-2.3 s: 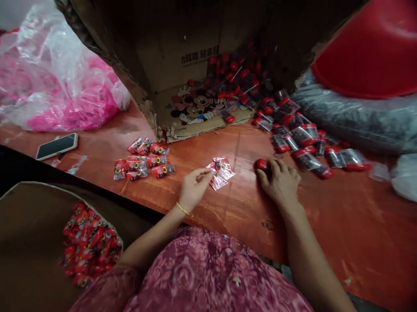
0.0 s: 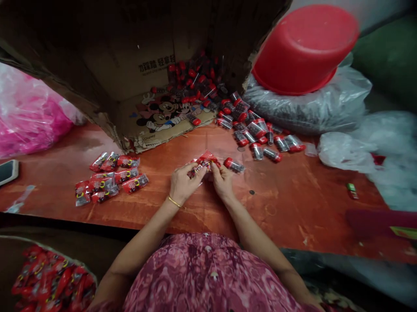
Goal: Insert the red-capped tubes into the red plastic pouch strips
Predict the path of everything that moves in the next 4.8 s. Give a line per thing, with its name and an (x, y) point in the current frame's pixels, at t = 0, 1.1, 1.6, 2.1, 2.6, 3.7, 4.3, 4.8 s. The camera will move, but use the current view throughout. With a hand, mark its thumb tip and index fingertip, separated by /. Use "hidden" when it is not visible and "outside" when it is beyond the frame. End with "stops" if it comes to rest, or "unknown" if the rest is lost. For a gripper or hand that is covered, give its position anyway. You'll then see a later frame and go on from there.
red-capped clear tube: (234, 165) (225, 184) (221, 185) (210, 182) (198, 183) (197, 180) (195, 181) (200, 178)
red printed plastic pouch: (205, 162) (204, 169) (205, 172) (198, 173) (188, 176) (189, 173) (187, 174) (193, 169)
left hand: (203, 168)/(202, 166) (205, 166)/(203, 170) (208, 173)/(206, 173) (210, 176)/(206, 171) (208, 174)/(205, 172) (197, 173)/(203, 181) (201, 173)/(205, 173) (204, 171)/(209, 171)
right hand: (212, 163)/(211, 173) (234, 184)/(225, 186) (227, 183)/(219, 188) (217, 181)/(210, 182) (210, 181)/(208, 181) (208, 177)/(207, 178) (204, 186)/(204, 180) (211, 179)/(209, 176)

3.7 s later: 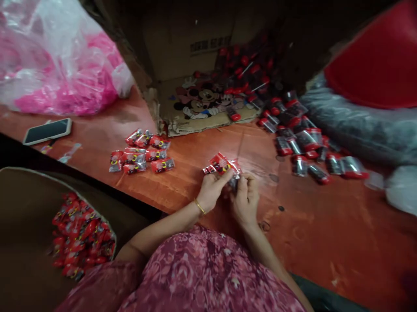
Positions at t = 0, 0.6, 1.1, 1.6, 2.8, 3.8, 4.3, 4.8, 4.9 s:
red-capped clear tube: (229, 178) (227, 178) (235, 176) (230, 177) (246, 194) (188, 160) hidden hidden hidden
red printed plastic pouch: (223, 167) (221, 168) (230, 165) (223, 168) (245, 193) (188, 160) (169, 149) (151, 138) (150, 136)
left hand: (234, 170)/(235, 180) (239, 171)/(240, 172) (243, 171)/(246, 171) (238, 170)/(240, 169) (248, 200)/(251, 189) (196, 169)/(191, 175) unknown
right hand: (243, 178)/(239, 178) (235, 185)/(237, 179) (246, 180)/(244, 177) (241, 180)/(239, 176) (247, 199)/(247, 187) (252, 195)/(247, 191) (255, 190)/(247, 187) (288, 105)/(303, 95) (283, 109)/(296, 100)

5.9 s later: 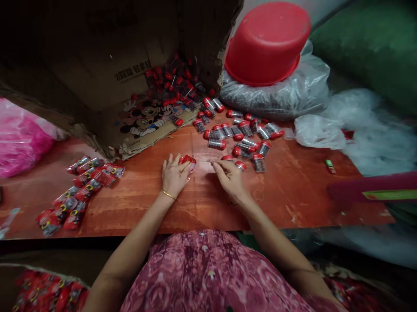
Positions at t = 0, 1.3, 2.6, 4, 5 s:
red-capped clear tube: (227, 159) (221, 163) (209, 178) (202, 171) (122, 183)
red printed plastic pouch: (188, 162) (192, 168) (195, 169) (194, 164) (121, 182)
red-capped clear tube: (240, 166) (240, 166) (240, 166) (240, 166) (228, 167)
left hand: (190, 167)/(191, 163) (195, 163)/(193, 167) (203, 169)/(200, 170) (202, 166)/(199, 167) (146, 174)/(155, 173)
right hand: (213, 165)/(209, 166) (219, 168)/(228, 166) (209, 185)/(207, 174) (205, 174)/(205, 170) (225, 166)/(232, 159)

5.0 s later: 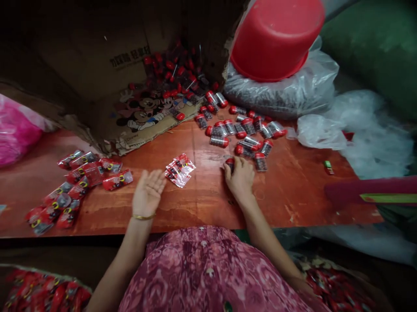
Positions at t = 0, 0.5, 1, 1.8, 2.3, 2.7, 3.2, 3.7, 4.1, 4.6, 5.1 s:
red-capped clear tube: (231, 165) (221, 164) (222, 162) (222, 169) (218, 185) (217, 180) (206, 176) (197, 177) hidden hidden hidden
red printed plastic pouch: (182, 168) (185, 161) (199, 160) (196, 163) (201, 170) (203, 168) (195, 167) (191, 173) (120, 172) (114, 175) (114, 175)
red-capped clear tube: (261, 162) (261, 162) (261, 162) (261, 162) (261, 162) (261, 162) (261, 162) (261, 162) (260, 159) (233, 165) (237, 163)
red printed plastic pouch: hidden hidden hidden hidden hidden hidden hidden hidden (183, 167) (186, 161) (198, 155)
left hand: (145, 171)/(155, 170) (186, 165)/(187, 162) (195, 167)/(197, 171) (195, 163)/(194, 167) (202, 169)/(201, 176) (209, 173)/(204, 169) (207, 169)/(204, 174) (202, 172)/(201, 174) (113, 169)/(133, 164) (188, 165)/(187, 160) (197, 165)/(195, 159)
right hand: (227, 164)/(234, 156) (217, 165)/(218, 159) (204, 163)/(204, 173) (223, 175)/(221, 169) (221, 188)/(216, 187) (217, 180)/(212, 178) (205, 177)/(203, 179) (195, 180)/(200, 178) (252, 161)/(257, 156) (230, 168)/(233, 159) (206, 161)/(204, 168)

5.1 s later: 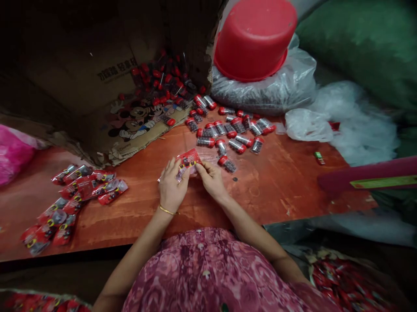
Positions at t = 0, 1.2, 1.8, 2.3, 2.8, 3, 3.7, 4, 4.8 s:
red-capped clear tube: (227, 164) (216, 185) (210, 186) (214, 175) (214, 169) (216, 170) (214, 185) (209, 181) (188, 179)
red printed plastic pouch: (189, 159) (195, 171) (192, 169) (188, 166) (193, 177) (189, 175) (194, 176) (194, 170) (181, 169)
left hand: (188, 169)/(187, 163) (195, 166)/(193, 173) (204, 176)/(199, 175) (193, 167)/(191, 176) (194, 176)/(193, 176) (188, 170)/(189, 174) (192, 172)/(191, 176) (200, 174)/(195, 172) (190, 175)/(188, 175)
right hand: (197, 164)/(197, 171) (220, 188)/(220, 183) (213, 188)/(212, 182) (216, 176)/(214, 171) (205, 179)/(203, 183) (215, 172)/(219, 167) (214, 187)/(216, 185) (208, 182)/(210, 182) (192, 187)/(193, 183)

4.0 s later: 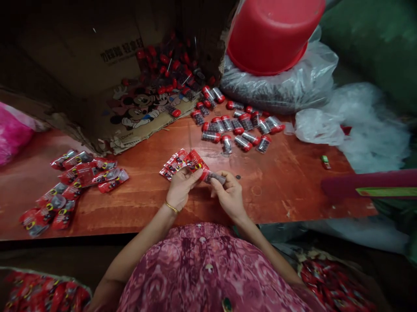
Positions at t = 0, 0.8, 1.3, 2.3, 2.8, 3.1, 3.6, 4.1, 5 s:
red-capped clear tube: (213, 177) (192, 173) (166, 168) (134, 161) hidden hidden hidden hidden hidden
red printed plastic pouch: (197, 165) (183, 162) (164, 166) (131, 160) stops
red-capped clear tube: (227, 144) (227, 144) (227, 144) (227, 144) (227, 144) (227, 144) (227, 144) (227, 144) (213, 178)
red printed plastic pouch: hidden hidden (179, 161) (179, 161) (178, 158) (173, 156) (187, 151) (197, 159) (198, 165)
left hand: (204, 170)/(199, 167) (194, 169)/(192, 169) (173, 172)/(174, 174) (188, 165)/(191, 162) (186, 162)/(188, 161) (185, 159)/(188, 157) (194, 161)/(197, 153) (198, 162)/(197, 168) (197, 163)/(195, 166)
right hand: (212, 178)/(213, 178) (195, 181)/(196, 178) (177, 174)/(185, 164) unknown

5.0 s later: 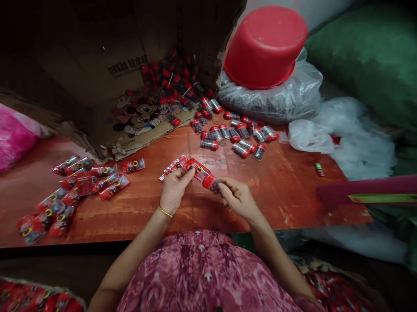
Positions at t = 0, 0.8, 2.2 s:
red-capped clear tube: (212, 184) (200, 176) hidden
red printed plastic pouch: (198, 171) (189, 163) (124, 167)
left hand: (197, 169)/(195, 172) (201, 170)/(197, 169) (142, 163)/(153, 163)
right hand: (218, 185)/(211, 185) (204, 175)/(204, 178) (209, 154)/(203, 149)

